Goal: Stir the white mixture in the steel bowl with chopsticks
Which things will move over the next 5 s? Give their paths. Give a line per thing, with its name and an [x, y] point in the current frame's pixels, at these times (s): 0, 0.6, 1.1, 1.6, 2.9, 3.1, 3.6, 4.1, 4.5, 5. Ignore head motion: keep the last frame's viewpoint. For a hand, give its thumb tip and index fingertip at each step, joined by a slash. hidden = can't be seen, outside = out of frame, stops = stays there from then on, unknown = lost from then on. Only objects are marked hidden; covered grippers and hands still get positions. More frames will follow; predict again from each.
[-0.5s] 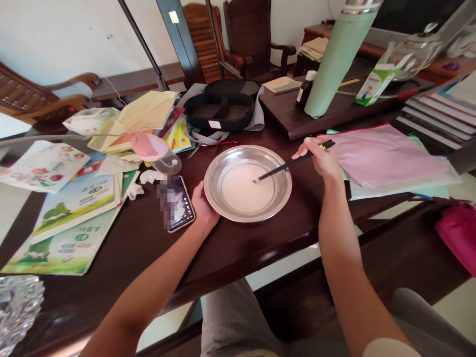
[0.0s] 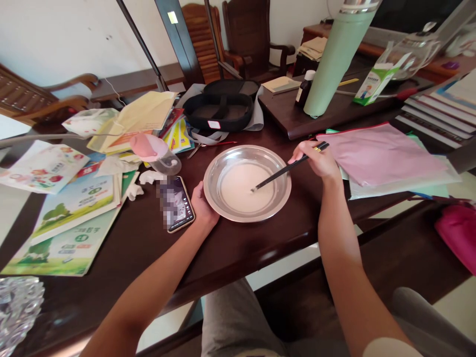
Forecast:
pair of black chopsticks: [290, 167] [279, 165] [286, 159] [292, 161] [297, 163] [279, 169] [280, 162] [289, 158] [286, 159] [293, 160]
right hand: [297, 143]/[294, 160] [290, 148]/[288, 161] [295, 143]/[293, 157] [298, 141]/[296, 157] [301, 139]/[298, 158] [289, 151]/[288, 163] [290, 146]/[288, 159] [296, 140]/[294, 156] [294, 141]/[293, 157] [300, 138]/[297, 157]

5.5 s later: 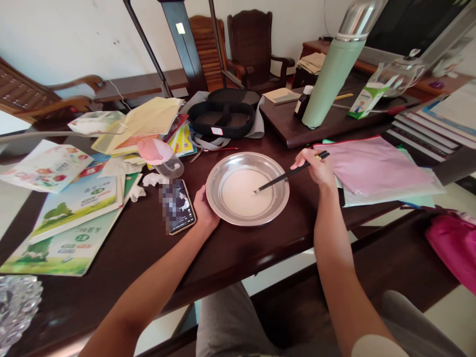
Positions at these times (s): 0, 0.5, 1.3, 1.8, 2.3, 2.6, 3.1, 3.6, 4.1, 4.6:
pair of black chopsticks: [292, 173] [284, 176] [287, 176] [277, 175] [277, 171] [282, 177] [277, 173] [285, 169] [295, 170] [289, 175]
right hand: [299, 150]/[297, 166] [292, 154]/[291, 169] [294, 154]/[292, 169] [287, 158]/[287, 170] [287, 158]/[286, 169] [291, 156]/[290, 170] [289, 157]/[287, 169] [293, 153]/[291, 166] [300, 149]/[297, 165] [296, 154]/[294, 169]

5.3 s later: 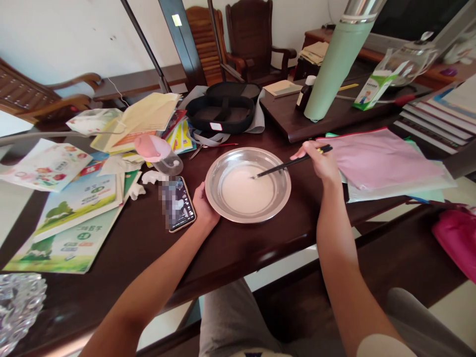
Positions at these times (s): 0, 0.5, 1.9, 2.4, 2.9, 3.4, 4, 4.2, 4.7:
pair of black chopsticks: [292, 163] [297, 166] [289, 171] [280, 172] [278, 168] [285, 164] [290, 172] [280, 166] [291, 164]
right hand: [299, 143]/[297, 159] [302, 143]/[299, 160] [296, 148]/[295, 164] [290, 152]/[289, 165] [289, 152]/[288, 164] [293, 148]/[291, 162] [296, 148]/[295, 165] [290, 150]/[289, 163] [297, 145]/[294, 161]

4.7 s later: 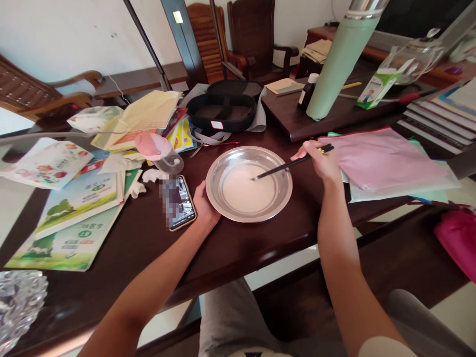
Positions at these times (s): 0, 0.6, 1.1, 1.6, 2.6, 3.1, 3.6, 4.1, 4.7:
pair of black chopsticks: [293, 163] [283, 173] [280, 169] [286, 162] [298, 166] [289, 172] [280, 171] [281, 165] [300, 164]
right hand: [299, 144]/[296, 160] [293, 152]/[291, 165] [291, 152]/[289, 164] [295, 148]/[293, 161] [303, 144]/[300, 161] [296, 150]/[295, 165] [291, 153]/[290, 165] [292, 150]/[290, 163] [306, 140]/[302, 159]

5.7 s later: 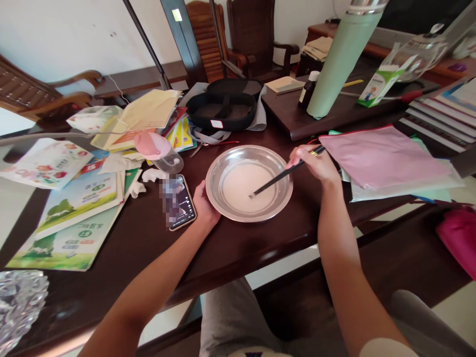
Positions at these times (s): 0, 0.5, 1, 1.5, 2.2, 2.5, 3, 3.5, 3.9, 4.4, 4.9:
pair of black chopsticks: [288, 172] [280, 169] [284, 162] [294, 162] [280, 166] [290, 171] [280, 170] [281, 163] [279, 168] [285, 161] [298, 160]
right hand: [297, 147]/[294, 163] [292, 152]/[291, 165] [295, 147]/[292, 160] [300, 141]/[298, 158] [291, 151]/[289, 163] [298, 147]/[295, 163] [291, 152]/[290, 164] [292, 148]/[290, 160] [290, 151]/[289, 163] [295, 145]/[293, 159] [304, 138]/[300, 156]

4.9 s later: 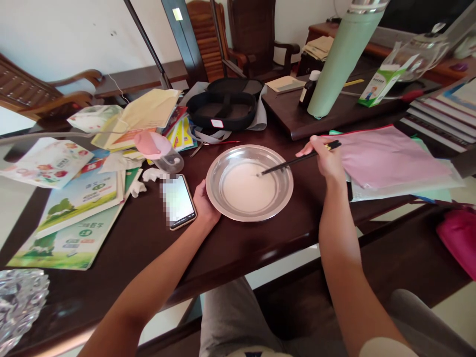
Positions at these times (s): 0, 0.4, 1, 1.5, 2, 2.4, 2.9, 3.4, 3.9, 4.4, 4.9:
pair of black chopsticks: [299, 160] [296, 159] [287, 170] [277, 167] [282, 162] [279, 163] [294, 162] [297, 167] [282, 171] [281, 164] [291, 161]
right hand: [304, 138]/[301, 156] [302, 139]/[299, 157] [296, 146]/[294, 162] [289, 151]/[288, 163] [293, 146]/[292, 160] [291, 149]/[289, 161] [299, 142]/[297, 159] [302, 141]/[300, 161] [292, 150]/[291, 164] [291, 149]/[291, 161] [297, 143]/[295, 159]

